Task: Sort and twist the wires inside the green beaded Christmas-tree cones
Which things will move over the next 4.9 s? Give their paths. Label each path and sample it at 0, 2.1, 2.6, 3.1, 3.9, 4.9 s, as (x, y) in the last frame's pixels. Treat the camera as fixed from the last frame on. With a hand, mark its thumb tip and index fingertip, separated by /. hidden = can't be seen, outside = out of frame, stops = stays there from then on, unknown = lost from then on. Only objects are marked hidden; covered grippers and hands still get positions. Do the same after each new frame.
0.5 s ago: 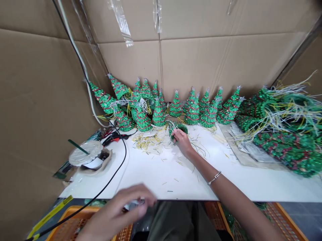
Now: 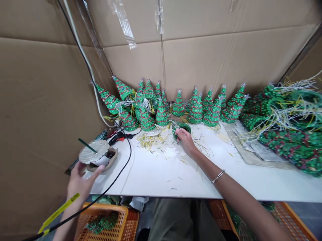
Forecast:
lidded plastic drink cup with green straw and cardboard holder: (98, 157) (171, 134) (170, 134) (183, 158) hidden (153, 143)
green beaded Christmas-tree cone with wires: (183, 130) hidden (187, 127) (183, 127) (182, 129) (173, 128)
left hand: (103, 161)/(89, 158) (177, 141)/(179, 125) (175, 141)/(178, 126) (188, 178)/(188, 145) unknown

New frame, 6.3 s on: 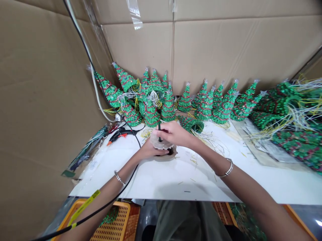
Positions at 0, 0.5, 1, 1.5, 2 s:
left hand: (169, 152)/(168, 141) (169, 152)/(167, 140) (169, 153)/(167, 143) (168, 151)/(166, 139) (168, 153)/(164, 133)
right hand: (154, 134)/(161, 140) (154, 135)/(158, 139) (156, 138)/(158, 142) (153, 135)/(159, 140) (163, 137)/(159, 129)

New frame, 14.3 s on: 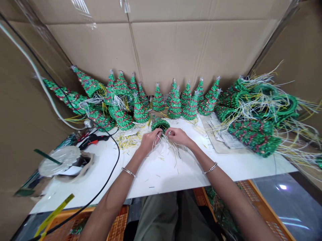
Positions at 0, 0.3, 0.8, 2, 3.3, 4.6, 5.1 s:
right hand: (169, 137)/(166, 136) (164, 135)/(165, 136) (165, 134)/(164, 135) (163, 135)/(163, 137) (164, 132)/(163, 132) (166, 135)/(165, 135) (167, 134)/(166, 134)

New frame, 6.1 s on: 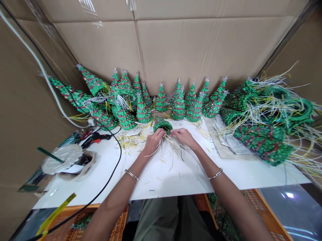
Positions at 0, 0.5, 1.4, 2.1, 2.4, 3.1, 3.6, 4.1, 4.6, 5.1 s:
green beaded Christmas-tree cone with wires: (163, 127) (163, 127) (162, 126) (163, 127) (162, 127) (162, 128) (163, 129) (163, 128) (163, 129) (159, 132)
left hand: (163, 136)/(166, 134) (164, 135)/(166, 132) (162, 137)/(167, 131) (163, 135)/(166, 130) (163, 134)/(166, 131) (164, 135)/(167, 130) (161, 131)/(162, 132) (157, 127)/(158, 131) (158, 126)/(159, 129) (159, 122)/(157, 128)
right hand: (172, 131)/(172, 138) (169, 135)/(170, 136) (170, 135)/(169, 135) (170, 133)/(169, 135) (168, 135)/(168, 136) (167, 135)/(167, 137) (168, 140)/(166, 147) (171, 140)/(170, 144) (173, 138)/(172, 141) (157, 127)/(155, 120)

